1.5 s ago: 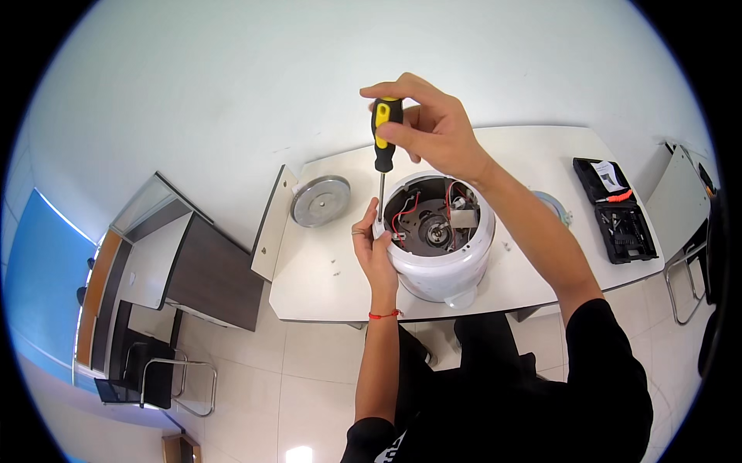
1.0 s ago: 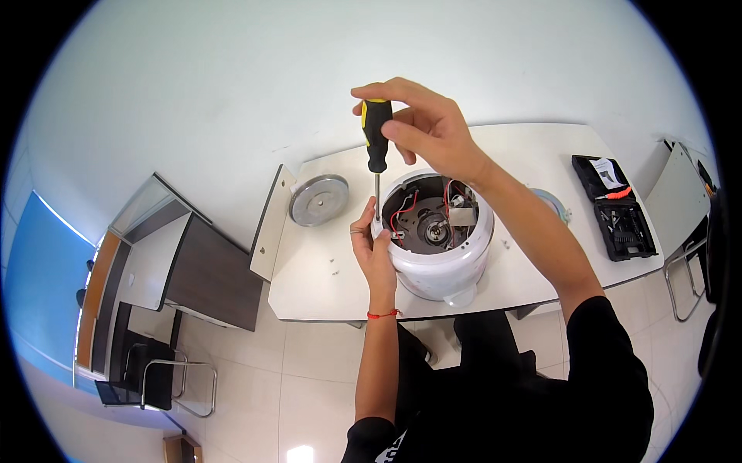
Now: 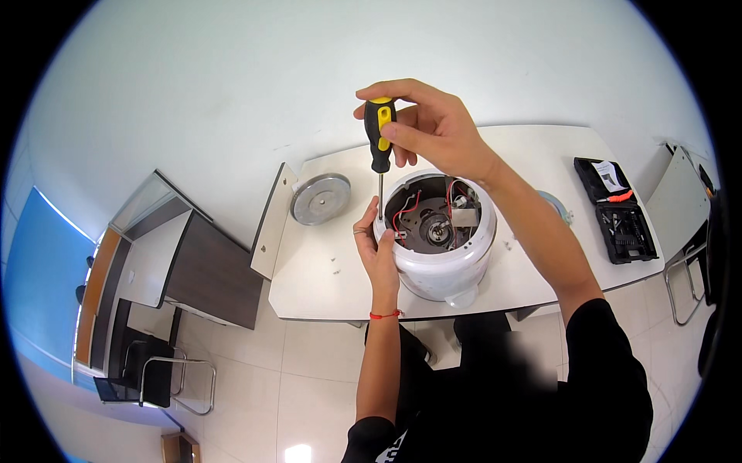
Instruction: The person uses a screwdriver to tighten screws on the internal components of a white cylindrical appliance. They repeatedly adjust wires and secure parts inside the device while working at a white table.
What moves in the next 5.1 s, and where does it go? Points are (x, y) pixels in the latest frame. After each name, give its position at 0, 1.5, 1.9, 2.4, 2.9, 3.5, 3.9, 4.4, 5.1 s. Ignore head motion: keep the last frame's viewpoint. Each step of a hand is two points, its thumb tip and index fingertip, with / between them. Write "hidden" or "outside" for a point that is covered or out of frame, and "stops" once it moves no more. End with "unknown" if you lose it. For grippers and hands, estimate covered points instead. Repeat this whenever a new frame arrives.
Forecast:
black and yellow screwdriver: (380, 150) (387, 150) (389, 160) (384, 144) (381, 148) (380, 144) (392, 138) (383, 151) (389, 147)
right hand: (381, 133)/(360, 99) (389, 139)/(366, 103) (376, 144)/(372, 110) (347, 108)/(373, 129) (379, 94)/(365, 125) (378, 82)/(338, 91) (362, 91)/(358, 82) (363, 126)/(357, 118) (362, 78)/(342, 65)

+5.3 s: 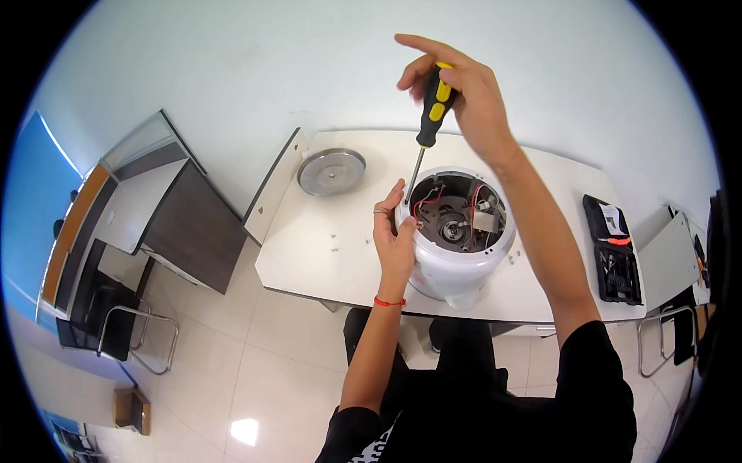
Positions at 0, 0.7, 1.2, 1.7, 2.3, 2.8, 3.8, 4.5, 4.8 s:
black and yellow screwdriver: (431, 122) (442, 122) (445, 122) (450, 125) (451, 136) (457, 128) (451, 130) stops
right hand: (442, 70)/(398, 41) (441, 91)/(430, 69) (441, 97)/(424, 73) (449, 97)/(430, 62) (450, 128)/(446, 99) (451, 100)/(455, 92) (448, 115)/(449, 93) (454, 116)/(449, 91) (454, 117)/(438, 85)

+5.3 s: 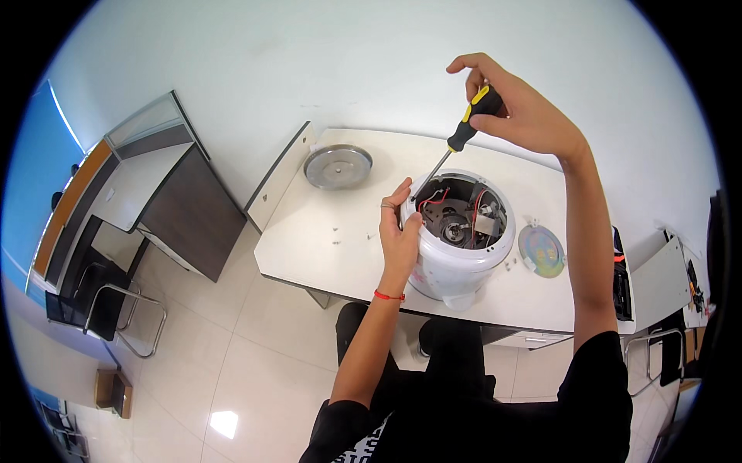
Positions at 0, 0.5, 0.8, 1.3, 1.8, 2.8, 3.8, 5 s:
black and yellow screwdriver: (466, 131) (464, 138) (463, 140) (443, 124) (443, 150) (470, 110) (511, 269) (529, 163)
left hand: (413, 217)/(410, 191) (412, 218)/(409, 190) (413, 219)/(407, 191) (405, 217)/(402, 191) (406, 218)/(403, 192) (407, 215)/(404, 186) (403, 214)/(398, 186) (466, 206)/(463, 205)
right hand: (464, 116)/(451, 80) (467, 126)/(456, 100) (456, 116)/(458, 98) (424, 87)/(392, 75) (438, 81)/(421, 78) (484, 31)/(491, 66) (507, 269)/(511, 268) (516, 167)/(511, 166)

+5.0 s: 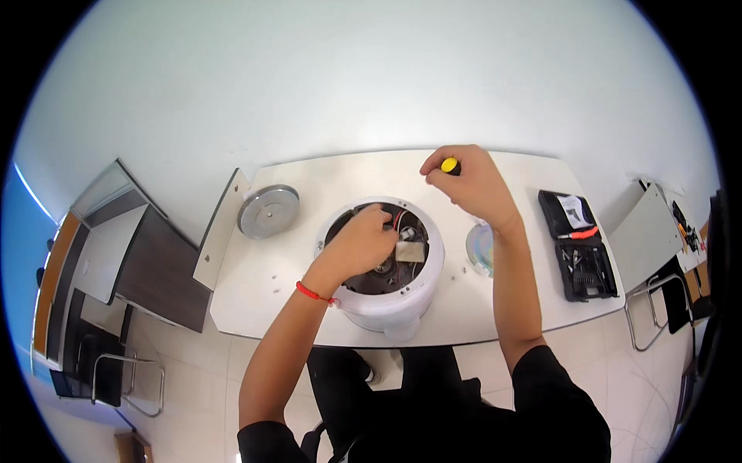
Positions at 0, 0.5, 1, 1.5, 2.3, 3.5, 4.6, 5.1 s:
black and yellow screwdriver: (451, 168) (428, 181) (426, 185) (425, 186) (422, 187) stops
left hand: (391, 231)/(391, 228) (387, 234)/(400, 223) (393, 211)/(385, 205) (398, 210)/(385, 209) stops
right hand: (433, 177)/(430, 177) (413, 189)/(411, 191) (414, 196)/(411, 198) (411, 197)/(410, 199) (405, 200)/(405, 200) stops

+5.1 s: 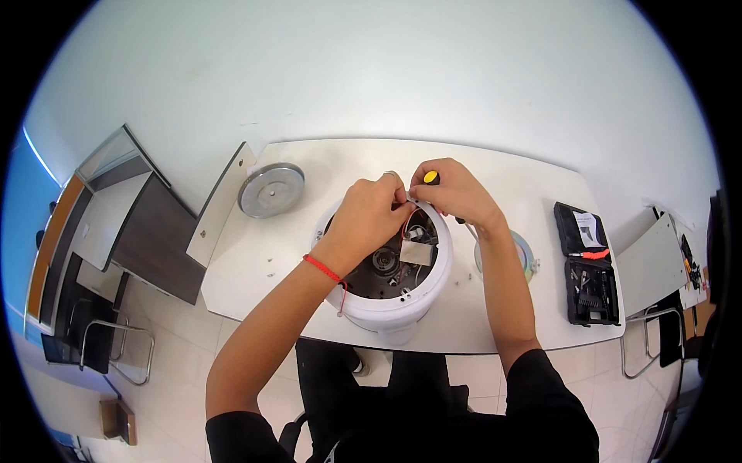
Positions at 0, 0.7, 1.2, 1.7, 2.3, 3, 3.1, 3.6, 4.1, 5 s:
black and yellow screwdriver: (431, 178) (493, 145) (496, 170) (492, 173) (495, 171) (504, 175) (505, 176) (517, 156) (432, 180) (429, 177)
left hand: (411, 207)/(395, 204) (411, 204)/(394, 198) (411, 204)/(397, 196) (411, 204)/(400, 198) (412, 203)/(402, 198) (410, 198)/(404, 196) (410, 199)/(404, 197) (410, 198)/(404, 194) stops
right hand: (415, 193)/(417, 196) (512, 131)/(503, 107) (537, 176)/(534, 120) (531, 183)/(528, 124) (533, 177)/(529, 124) (549, 194)/(548, 132) (552, 194)/(551, 134) (484, 148)/(498, 135) (421, 194)/(424, 190) (418, 195)/(419, 196)

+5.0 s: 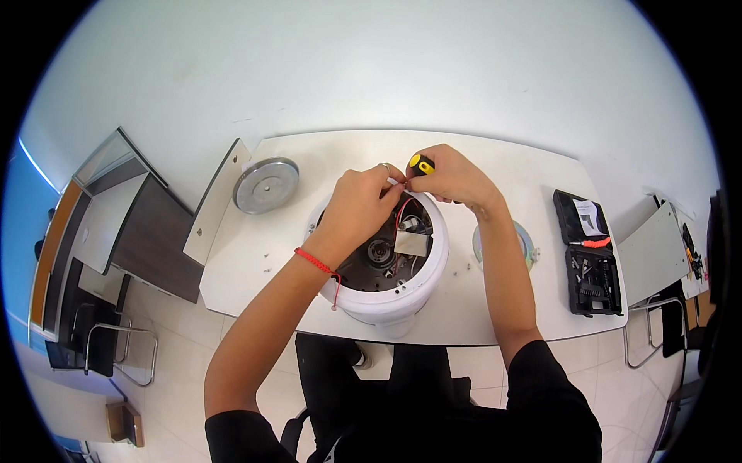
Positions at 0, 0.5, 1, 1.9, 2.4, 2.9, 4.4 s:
black and yellow screwdriver: (423, 167) (422, 166) (423, 167) (430, 166) (433, 166) (504, 143) (451, 128)
right hand: (413, 185)/(414, 186) (412, 184)/(417, 183) (413, 183)/(415, 187) (412, 184)/(416, 186) (419, 175)/(423, 173) (536, 136)/(543, 92) (464, 117)/(460, 60)

